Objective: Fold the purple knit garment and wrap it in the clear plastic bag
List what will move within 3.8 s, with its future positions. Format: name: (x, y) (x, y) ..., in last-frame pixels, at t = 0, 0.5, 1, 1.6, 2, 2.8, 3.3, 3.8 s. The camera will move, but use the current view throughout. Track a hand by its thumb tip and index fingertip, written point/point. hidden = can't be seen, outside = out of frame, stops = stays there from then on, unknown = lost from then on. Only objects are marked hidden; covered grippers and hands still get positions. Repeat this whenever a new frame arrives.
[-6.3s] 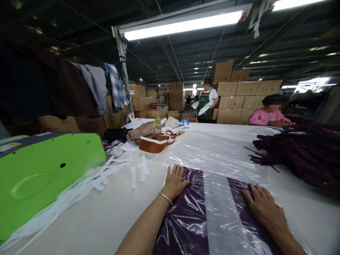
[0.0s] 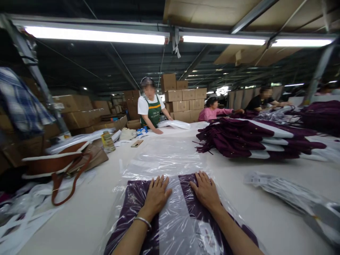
white barcode label: hidden hidden hidden (144, 125) (144, 125) (132, 149) (104, 173) hidden
left hand: (170, 190)/(168, 178) (171, 190)/(168, 178) (148, 149)/(143, 149) (146, 155)/(147, 157) (146, 162)/(148, 165) (137, 144)/(138, 147) (137, 168)/(137, 165) outside
right hand: (191, 183)/(195, 174) (192, 184)/(196, 174) (193, 184)/(195, 174) (192, 184)/(195, 175) (192, 184)/(195, 175) (192, 184)/(196, 174) (194, 179)/(198, 169) outside

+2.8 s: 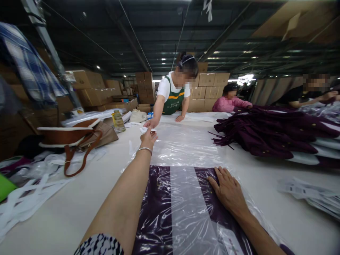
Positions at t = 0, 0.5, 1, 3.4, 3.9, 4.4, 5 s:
left hand: (150, 127)/(150, 130) (153, 155)/(152, 151) unknown

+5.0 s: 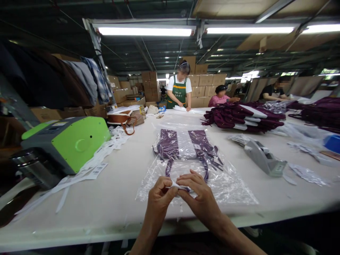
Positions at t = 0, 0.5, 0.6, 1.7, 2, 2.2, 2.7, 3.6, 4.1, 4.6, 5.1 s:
white barcode label: (180, 186) (180, 196) (178, 196) (181, 181) (180, 178) (178, 177) (180, 183) (179, 178) (176, 182) (169, 176) (160, 176)
left hand: (176, 187)/(174, 190) (178, 185)/(177, 191) (176, 184)/(175, 191) (177, 179)/(179, 181) (180, 179)/(179, 180) (180, 177)/(178, 186) (182, 182)/(180, 188) (175, 179)/(179, 187) (172, 178)/(176, 187) (153, 177)/(156, 172) (146, 168)/(149, 165)
right hand: (179, 190)/(177, 185) (181, 189)/(183, 191) (180, 187)/(182, 188) (183, 172)/(183, 177) (184, 172)/(184, 176) (182, 174)/(181, 176) (183, 174)/(184, 178) (183, 191)/(180, 181) (181, 174)/(177, 171) (175, 184)/(171, 175) (165, 177)/(162, 182)

